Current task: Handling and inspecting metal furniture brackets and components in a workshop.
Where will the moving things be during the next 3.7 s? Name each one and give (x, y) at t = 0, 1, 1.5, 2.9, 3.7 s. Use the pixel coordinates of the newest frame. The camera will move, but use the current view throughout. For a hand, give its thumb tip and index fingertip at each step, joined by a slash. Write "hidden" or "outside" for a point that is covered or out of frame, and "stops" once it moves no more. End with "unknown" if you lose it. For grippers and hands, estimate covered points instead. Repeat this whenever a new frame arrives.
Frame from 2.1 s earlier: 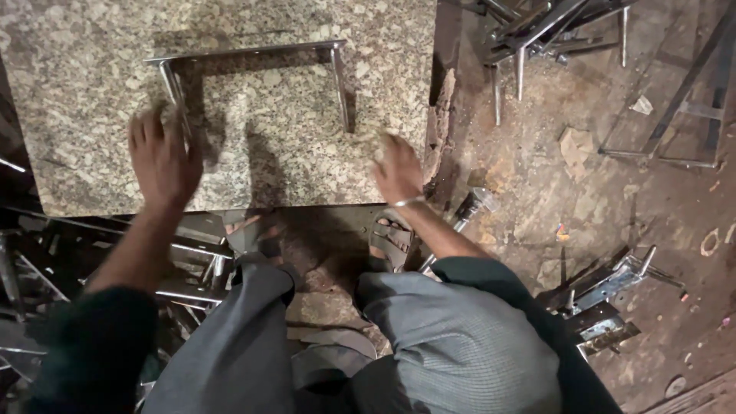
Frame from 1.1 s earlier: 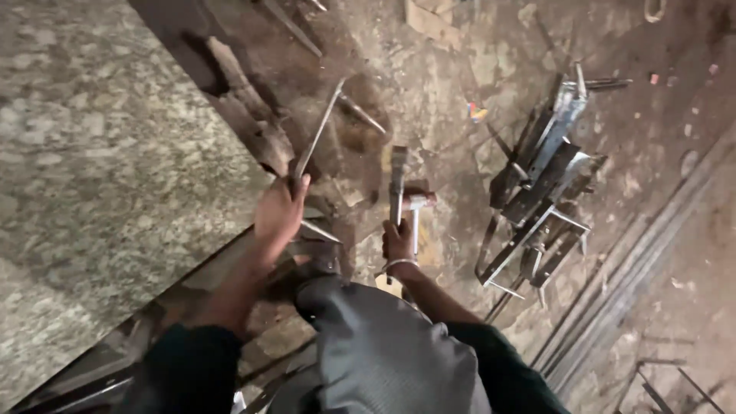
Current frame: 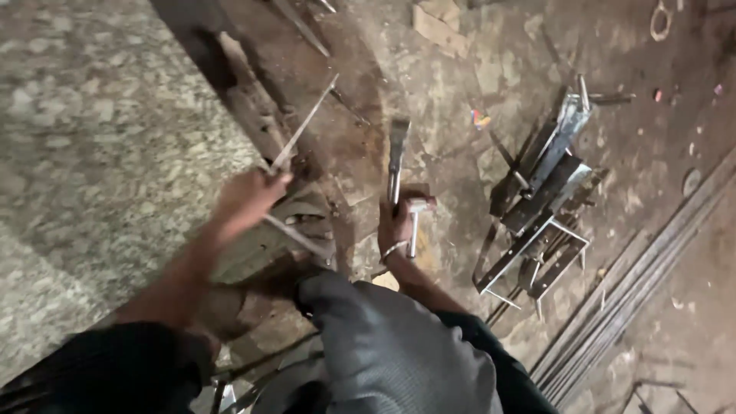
U-shaped metal bracket with two legs: (297, 136) outside outside outside outside
steel hammer with silver handle: (396, 175) (332, 273) stops
left hand: (285, 175)/(264, 194) outside (33, 308)/outside (44, 303)/(29, 276) (14, 294)/(6, 312)
right hand: (381, 201)/(389, 203) (201, 201)/(173, 155) (186, 189)/(149, 149) (210, 200)/(188, 163) (193, 166)/(193, 159)

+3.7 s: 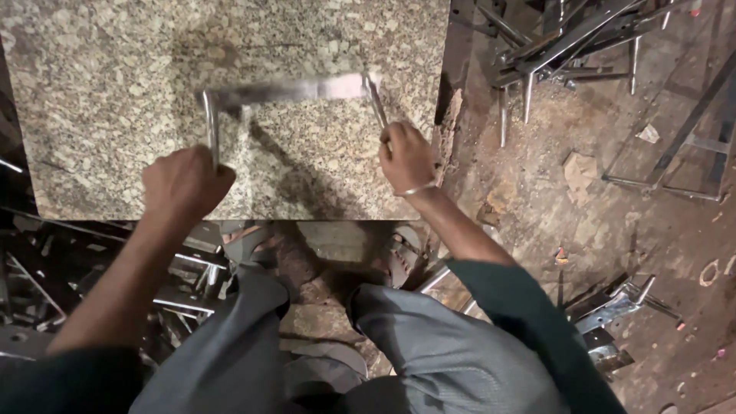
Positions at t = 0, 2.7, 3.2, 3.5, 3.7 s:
U-shaped metal bracket with two legs: (290, 90) (294, 341) stops
right hand: (377, 145)/(383, 140) outside (730, 354)/outside (634, 294)/(720, 245) (541, 242)/(593, 182)

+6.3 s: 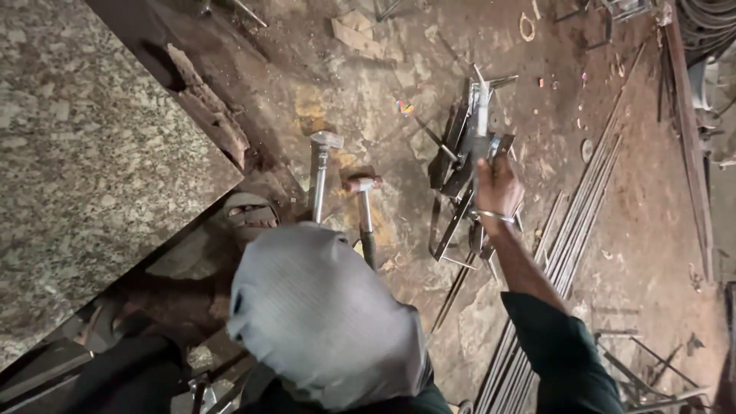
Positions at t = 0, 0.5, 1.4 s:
U-shaped metal bracket with two legs: (481, 144) (401, 168) (300, 194)
right hand: (480, 157)/(488, 169) (497, 123)/(480, 136) (455, 110)/(429, 135)

